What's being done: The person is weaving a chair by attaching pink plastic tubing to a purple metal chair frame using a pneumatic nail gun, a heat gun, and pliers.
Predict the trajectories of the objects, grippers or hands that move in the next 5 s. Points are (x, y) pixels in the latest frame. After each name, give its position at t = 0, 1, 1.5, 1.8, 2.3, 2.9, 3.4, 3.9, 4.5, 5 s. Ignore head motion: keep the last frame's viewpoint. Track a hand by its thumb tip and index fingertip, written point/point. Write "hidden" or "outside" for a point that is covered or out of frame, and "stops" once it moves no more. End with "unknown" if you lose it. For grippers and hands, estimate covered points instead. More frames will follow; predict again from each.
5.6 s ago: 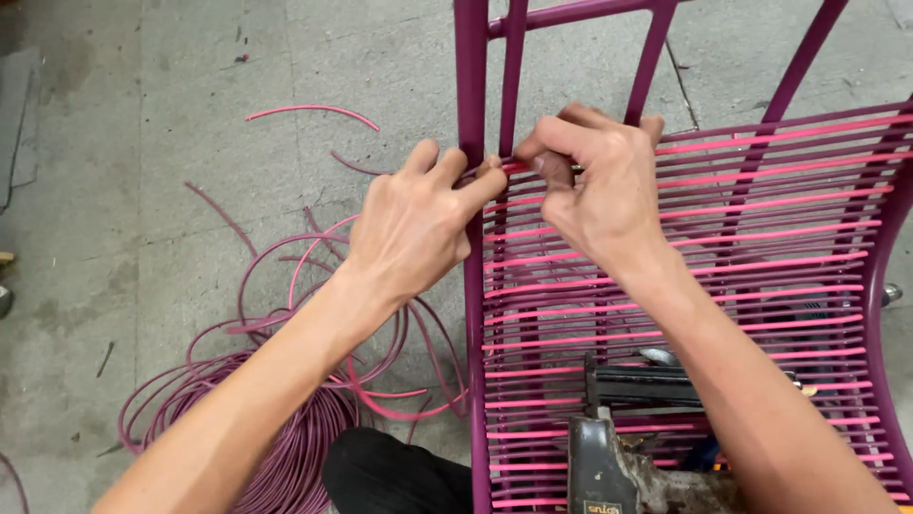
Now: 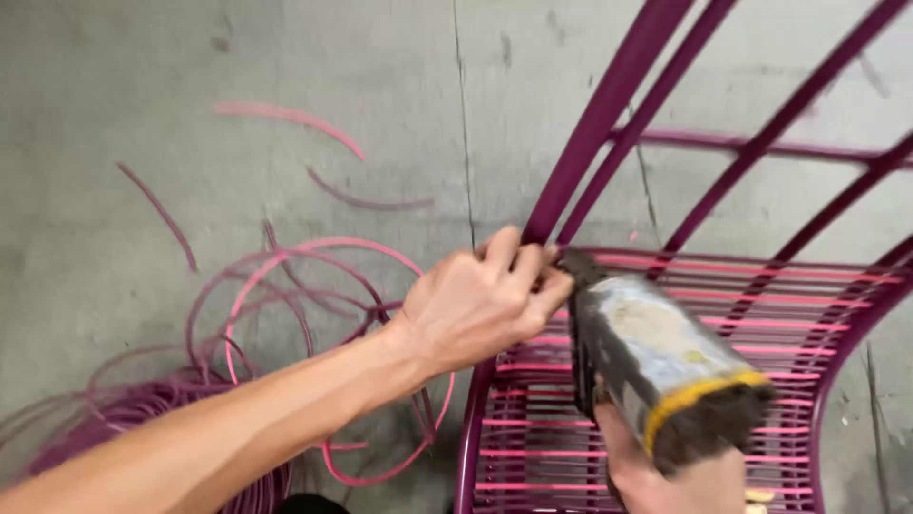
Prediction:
grey pneumatic nail gun: (649, 364) (711, 429) outside outside outside stops
blue and orange cutting pliers: hidden outside outside outside outside outside (629, 372) (633, 344) (573, 335) (587, 483)
pink and purple tubing strands: (559, 257) (580, 241) (580, 238) (571, 236) (582, 242) (585, 238) (575, 232) (570, 213) (601, 205) (567, 218)
left hand: (532, 281)/(537, 266) (562, 259)/(573, 237) (569, 248)/(578, 227) (552, 239)/(564, 227) (562, 247)/(579, 233) (569, 247)/(588, 233) (566, 238)/(575, 226) (554, 229)/(549, 232) (574, 224)/(588, 211) (562, 219)/(548, 220)
right hand: (580, 422)/(614, 365) (657, 485)/(687, 398) outside unknown

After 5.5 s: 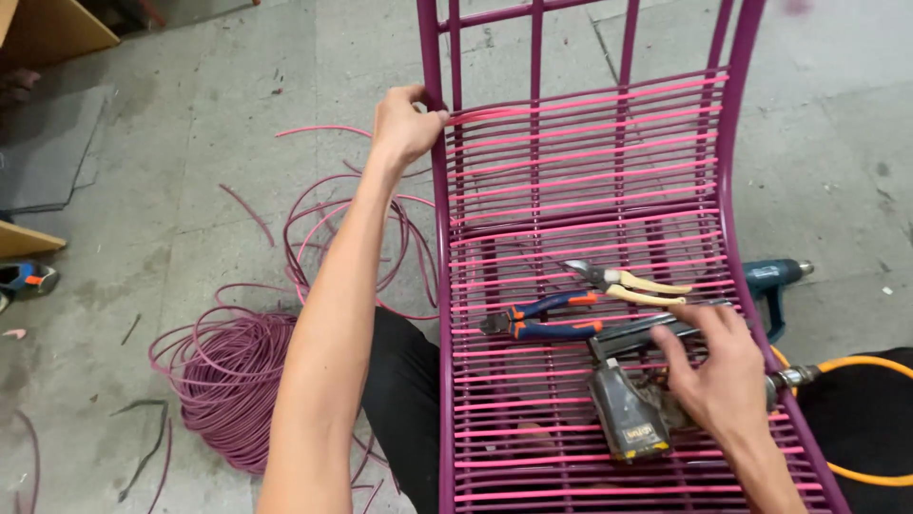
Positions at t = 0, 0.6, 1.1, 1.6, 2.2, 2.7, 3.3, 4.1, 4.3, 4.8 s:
pink and purple tubing strands: (449, 119) (441, 123) (439, 141) (462, 120) (454, 137) (455, 131) (456, 132) (460, 122) stops
left hand: (443, 116)/(434, 106) (434, 120)/(426, 111) (431, 135)/(419, 116) (438, 134)/(442, 119) (436, 135)/(443, 124) (449, 146)/(445, 133) (443, 142)/(447, 131) (431, 157)/(446, 126) (433, 162)/(448, 131) (445, 159)/(453, 125)
right hand: (653, 331)/(671, 304) (719, 244)/(718, 223) (725, 229)/(725, 208) (503, 127)/(492, 109) (474, 118)/(466, 115) (470, 124)/(465, 118) (474, 125)/(467, 116) (496, 115)/(475, 116) (494, 126)/(470, 119) (485, 111)/(469, 108)

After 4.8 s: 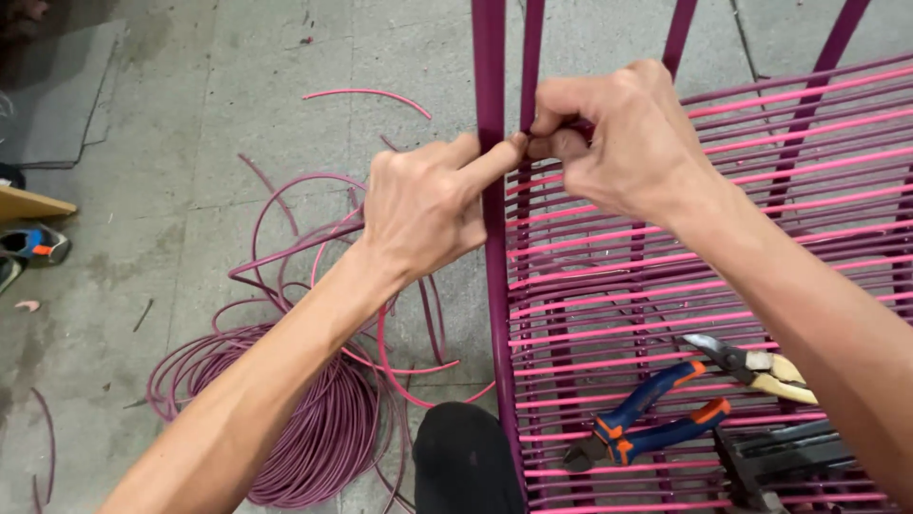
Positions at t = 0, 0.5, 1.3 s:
grey pneumatic nail gun: (785, 471) (785, 471) (834, 487)
left hand: (499, 198)/(516, 152) (479, 189)/(507, 142) (471, 186)/(495, 147)
right hand: (568, 129)/(544, 124) (572, 127)/(549, 132) (734, 465)/(696, 445)

